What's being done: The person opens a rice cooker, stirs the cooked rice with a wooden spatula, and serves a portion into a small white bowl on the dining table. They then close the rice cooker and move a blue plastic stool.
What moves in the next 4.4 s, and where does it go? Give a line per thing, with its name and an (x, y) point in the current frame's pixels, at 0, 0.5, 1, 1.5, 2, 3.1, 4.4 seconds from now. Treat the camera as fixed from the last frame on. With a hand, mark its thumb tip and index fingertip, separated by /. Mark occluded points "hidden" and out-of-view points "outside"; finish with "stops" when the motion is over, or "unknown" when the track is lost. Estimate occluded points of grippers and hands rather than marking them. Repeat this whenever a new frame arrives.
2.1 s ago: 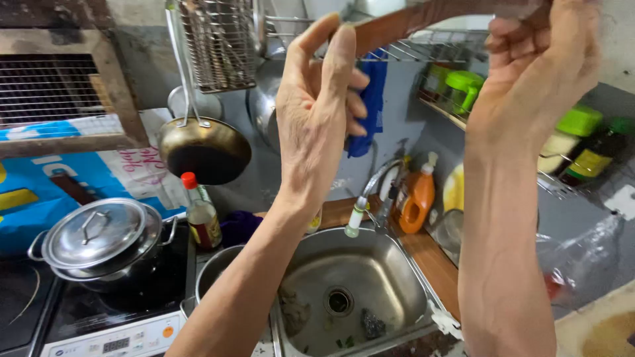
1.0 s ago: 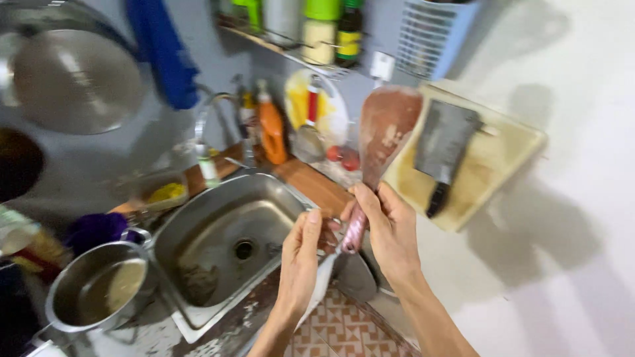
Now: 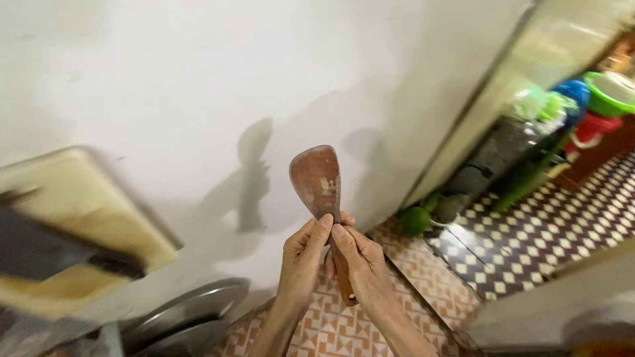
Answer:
wooden rice spatula: (327, 208) (493, 196) outside outside outside (633, 151) outside
left hand: (324, 218)/(346, 216) (493, 203)/(511, 213) outside outside outside outside outside
right hand: (334, 228)/(331, 267) (501, 213)/(487, 242) outside/(631, 236) outside outside (633, 162)/(634, 160) outside

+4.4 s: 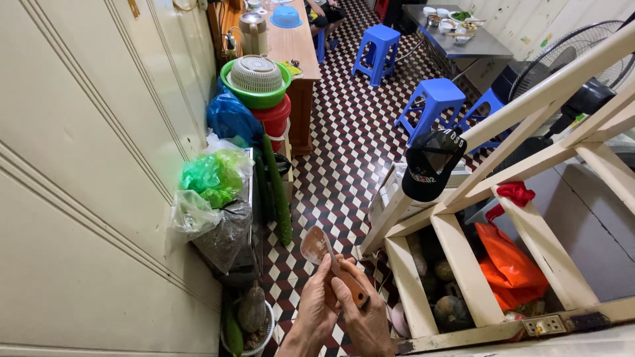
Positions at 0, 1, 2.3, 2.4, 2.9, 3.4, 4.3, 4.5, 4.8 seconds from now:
wooden rice spatula: (330, 263) (342, 265) (336, 262) (337, 259) (338, 240) (333, 231) (334, 219) (337, 210) (349, 191)
left hand: (326, 257)/(343, 256) (341, 256)/(360, 262) (332, 251)/(338, 264) (333, 250)/(337, 265) (333, 232)/(338, 243) (330, 224)/(338, 240) (338, 225)/(346, 234) (342, 215)/(351, 229) (355, 197)/(362, 208)
right hand: (336, 281)/(339, 261) (346, 275)/(344, 259) (342, 268)/(339, 257) (343, 266)/(340, 254) (342, 244)/(339, 236) (344, 241)/(340, 231) (336, 251)/(327, 252) (339, 241)/(330, 244) (351, 218)/(342, 215)

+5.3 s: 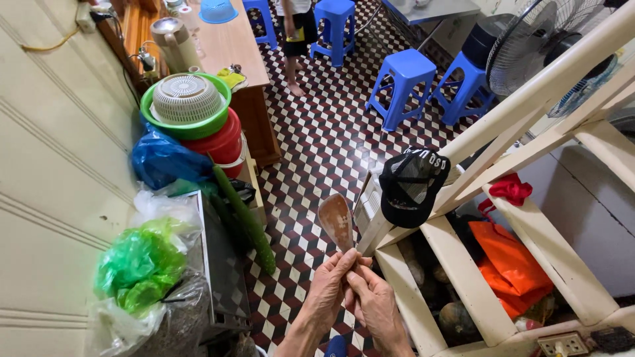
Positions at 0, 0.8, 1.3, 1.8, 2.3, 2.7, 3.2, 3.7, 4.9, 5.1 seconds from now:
wooden rice spatula: (342, 236) (352, 219) (350, 196) (321, 146) (306, 112) (327, 72) (364, 50) (382, 35) outside outside
left hand: (351, 251)/(360, 258) (353, 224)/(359, 233) (351, 200)/(356, 210) (321, 149)/(330, 157) (305, 113)/(312, 121) (326, 75)/(331, 83) (364, 53)/(370, 61) (381, 39)/(385, 46) (384, 2)/(386, 7) outside/(395, 1)
right hand: (347, 269)/(334, 264) (361, 251)/(348, 245) (353, 224)/(345, 230) (323, 171)/(317, 172) (308, 131)/(302, 136) (329, 84)/(322, 90) (366, 58)/(360, 65) (381, 40)/(376, 47) (384, 2)/(379, 10) outside/(391, 4)

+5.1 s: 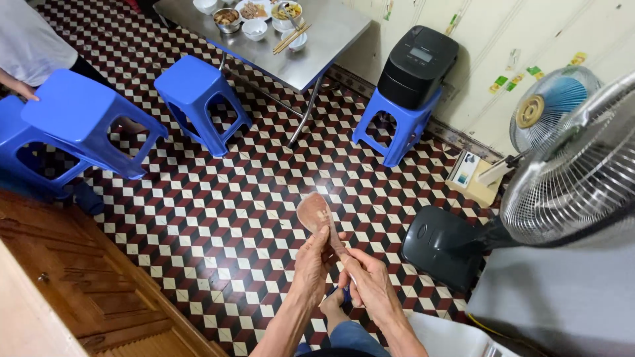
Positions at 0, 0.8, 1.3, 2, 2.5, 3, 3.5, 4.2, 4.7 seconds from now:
wooden rice spatula: (322, 224) (355, 144) (351, 135) (356, 70) (371, 54) (388, 27) (418, 12) (421, 12) (441, 31)
left hand: (326, 227)/(334, 230) (352, 145)/(361, 147) (341, 141)/(351, 144) (354, 72)/(363, 78) (372, 57)/(377, 66) (389, 32)/(393, 40) (417, 17)/(419, 23) (423, 15)/(425, 20) (408, 43)/(409, 48)
right hand: (342, 254)/(333, 249) (387, 152)/(376, 153) (377, 136)/(367, 139) (379, 73)/(373, 78) (385, 61)/(378, 69) (399, 30)/(390, 37) (423, 18)/(414, 25) (421, 24)/(417, 29) (433, 40)/(429, 47)

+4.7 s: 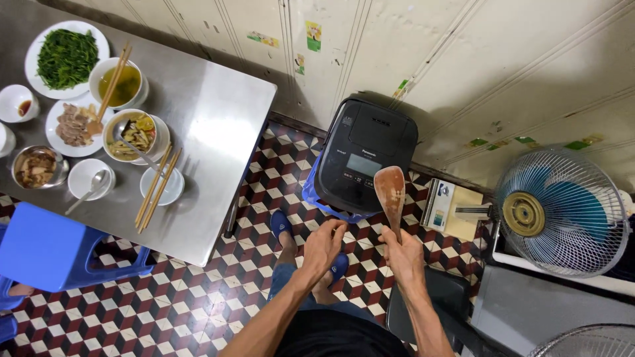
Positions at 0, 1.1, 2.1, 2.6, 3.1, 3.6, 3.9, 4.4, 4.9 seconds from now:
wooden rice spatula: (393, 203) (380, 209) (396, 211) (396, 213) (401, 215) (411, 214) (420, 212) (419, 201) (427, 174)
black rice cooker lid: (368, 155) (368, 155) (368, 155) (368, 154) (368, 154) (373, 148) (380, 136) (413, 83) (413, 83)
left hand: (344, 227)/(347, 225) (351, 238)/(350, 221) (351, 219)/(351, 216) (351, 222)/(356, 213) (350, 230)/(357, 212) (356, 201)/(365, 176) (356, 174)/(368, 141) (308, 229)/(304, 207) (299, 264)/(290, 242)
right hand: (384, 230)/(379, 240) (376, 238)/(374, 254) (389, 242)/(389, 260) (391, 241)/(388, 259) (394, 245)/(391, 261) (402, 243)/(397, 256) (409, 241)/(400, 247) (409, 231)/(400, 241) (420, 203)/(416, 226)

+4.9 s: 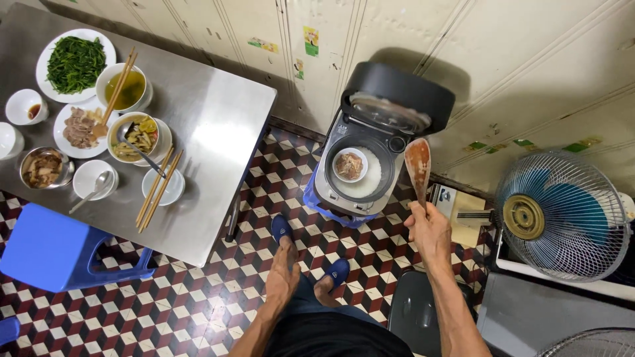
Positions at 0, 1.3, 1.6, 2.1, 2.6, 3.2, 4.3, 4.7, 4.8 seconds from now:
wooden rice spatula: (420, 174) (275, 184) (239, 162) (267, 169) (295, 161) (316, 168) (384, 181) (386, 186) (383, 186)
left hand: (295, 266)/(287, 244) (279, 200)/(283, 210) (232, 173)/(239, 187) (263, 177)/(268, 187) (293, 169)/(297, 178) (315, 173)/(320, 176) (347, 183)/(371, 147) (350, 180)/(374, 146) (358, 180)/(378, 135)
right hand: (413, 203)/(409, 226) (282, 207)/(274, 220) (277, 206)/(275, 211) (363, 184)/(363, 188) (366, 158)/(369, 168) (355, 166)/(346, 180) (383, 196)/(374, 199) (385, 202)/(374, 206) (380, 203)/(374, 206)

